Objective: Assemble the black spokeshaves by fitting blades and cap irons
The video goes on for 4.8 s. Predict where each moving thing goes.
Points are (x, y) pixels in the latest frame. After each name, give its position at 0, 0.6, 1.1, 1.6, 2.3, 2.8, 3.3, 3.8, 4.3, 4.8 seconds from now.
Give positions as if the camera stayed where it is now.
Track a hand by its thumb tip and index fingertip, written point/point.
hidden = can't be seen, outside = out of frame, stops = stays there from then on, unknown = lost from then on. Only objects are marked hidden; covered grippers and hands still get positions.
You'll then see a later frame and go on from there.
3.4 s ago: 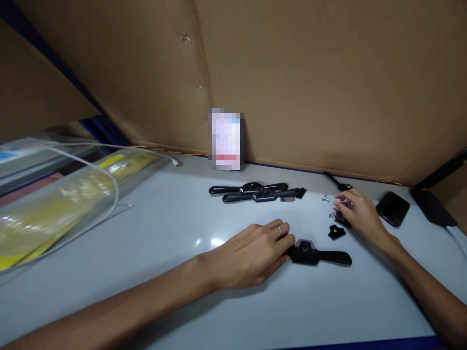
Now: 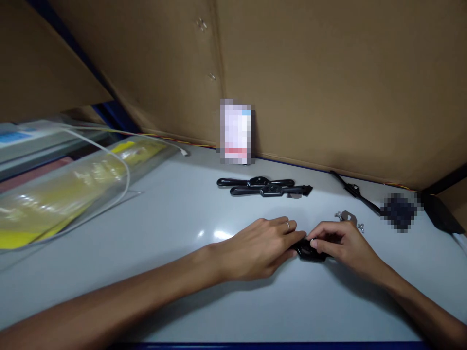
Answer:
right hand: (311, 243)/(308, 247) (317, 236)/(319, 253) (313, 238)/(306, 244) (310, 239)/(310, 244) (318, 232)/(307, 240) (326, 242)/(313, 254) (325, 238)/(309, 244) (326, 242)/(312, 253) (331, 245)/(332, 259) (327, 242)/(312, 249)

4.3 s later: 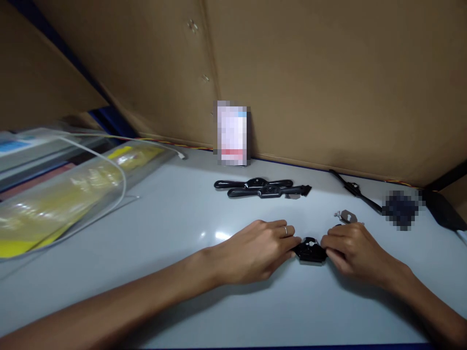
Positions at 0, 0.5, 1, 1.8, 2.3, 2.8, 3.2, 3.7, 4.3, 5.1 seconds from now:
black spokeshave: (311, 253) (310, 253) (308, 252) (306, 253) (307, 254) (311, 252) (310, 251) (309, 251) (312, 245) (346, 196)
silver wing screw: (311, 244) (311, 244) (311, 244) (310, 244) (306, 243) (310, 244) (310, 245) (309, 246) (310, 241) (347, 192)
left hand: (293, 252)/(297, 250) (291, 251)/(295, 249) (291, 253)/(293, 251) (291, 253)/(296, 250) (291, 252)/(297, 251) (292, 252)/(299, 249) (290, 251)/(298, 251) (287, 252)/(297, 251) (280, 237)/(301, 235) (266, 199)/(271, 189)
right hand: (331, 246)/(332, 259) (327, 243)/(312, 249) (325, 250)/(311, 258) (313, 243)/(322, 253) (311, 238)/(325, 258) (321, 248)/(321, 248) (318, 262)/(326, 258) (317, 261)/(323, 262) (334, 251)/(331, 252) (350, 205)/(358, 213)

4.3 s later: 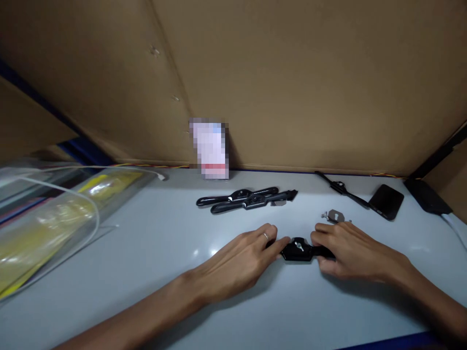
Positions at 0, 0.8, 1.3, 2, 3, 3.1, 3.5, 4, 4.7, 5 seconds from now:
black spokeshave: (298, 251) (332, 195) (329, 193) (326, 192) stops
black spokeshave: (255, 201) (257, 203) (273, 229) (281, 239) (288, 240) (288, 239) (289, 244) (292, 254) stops
silver wing screw: (299, 246) (334, 191) (332, 190) hidden hidden hidden hidden hidden hidden hidden
slotted steel blade: (336, 216) (336, 216) (336, 216) (336, 215) (302, 227) (288, 229) (285, 237) (290, 247) stops
left hand: (267, 247)/(289, 242) (252, 209)/(257, 198) (267, 235)/(274, 225) (275, 246)/(272, 236) (265, 240)/(266, 241) (265, 239)/(265, 240) (270, 240)/(268, 246) (265, 251)/(265, 256) (267, 257)/(269, 254) (266, 258)/(269, 253)
right hand: (324, 253)/(321, 254) (338, 203)/(347, 211) (336, 201)/(338, 201) (332, 223)/(336, 219) (304, 220)/(311, 228) (291, 224)/(299, 231) (289, 229)/(292, 237) (293, 239)/(297, 246) (301, 215)/(294, 197) (286, 218)/(280, 202)

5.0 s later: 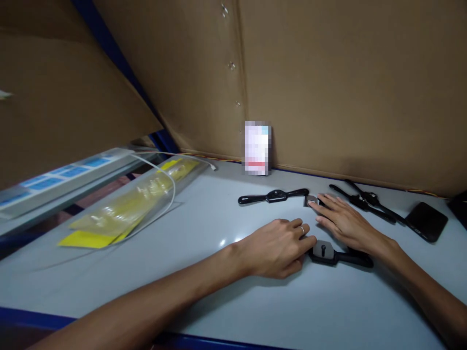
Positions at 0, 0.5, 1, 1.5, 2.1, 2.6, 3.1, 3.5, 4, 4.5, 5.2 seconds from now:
black cap iron: (321, 201) (343, 223) (343, 223) (343, 223) (349, 225) (327, 246) (323, 251) stops
silver wing screw: (378, 234) (378, 234) (378, 234) (378, 234) (378, 234) (378, 234) (378, 234) (378, 234) (367, 235) (365, 241) (342, 240)
right hand: (316, 220)/(309, 204) (358, 201)/(354, 209) (378, 231)/(374, 229) (360, 220)/(355, 219) (348, 233)/(348, 226) (329, 240)/(331, 248) (322, 243)/(324, 252) (359, 213)/(371, 229) (369, 241)/(366, 240) (369, 244)/(365, 242) (337, 229)/(330, 227)

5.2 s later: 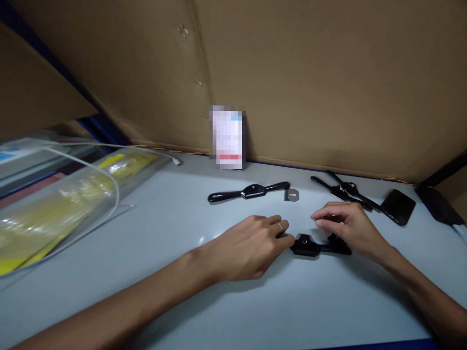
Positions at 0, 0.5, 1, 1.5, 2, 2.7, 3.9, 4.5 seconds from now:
silver wing screw: (321, 234) (302, 235) (305, 238) (307, 240) (304, 237) (304, 238) (300, 237) (306, 237)
right hand: (318, 221)/(312, 220) (305, 236)/(306, 242) (306, 233)/(306, 243) (305, 237)/(305, 244) (311, 231)/(318, 247) (309, 233)/(317, 248) (304, 241)/(302, 250) (306, 238)/(307, 244)

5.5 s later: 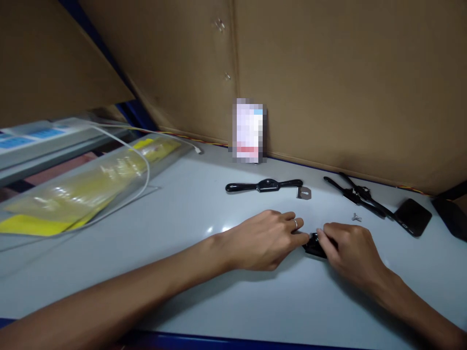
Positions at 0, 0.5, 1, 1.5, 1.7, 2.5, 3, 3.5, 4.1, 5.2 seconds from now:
left hand: (287, 242)/(292, 246) (287, 242)/(292, 245) (287, 241)/(291, 246) (288, 242)/(291, 246) (287, 242)/(292, 245) (286, 242)/(291, 246) (289, 242)/(293, 244) (293, 244)/(312, 236) (294, 244)/(307, 240) (294, 246)/(302, 243)
right hand: (323, 230)/(332, 250) (317, 236)/(338, 261) (322, 226)/(332, 249) (319, 233)/(331, 254) (321, 233)/(337, 256) (319, 231)/(331, 254) (327, 227)/(346, 247) (327, 226)/(345, 247) (328, 227)/(346, 250) (329, 232)/(346, 255)

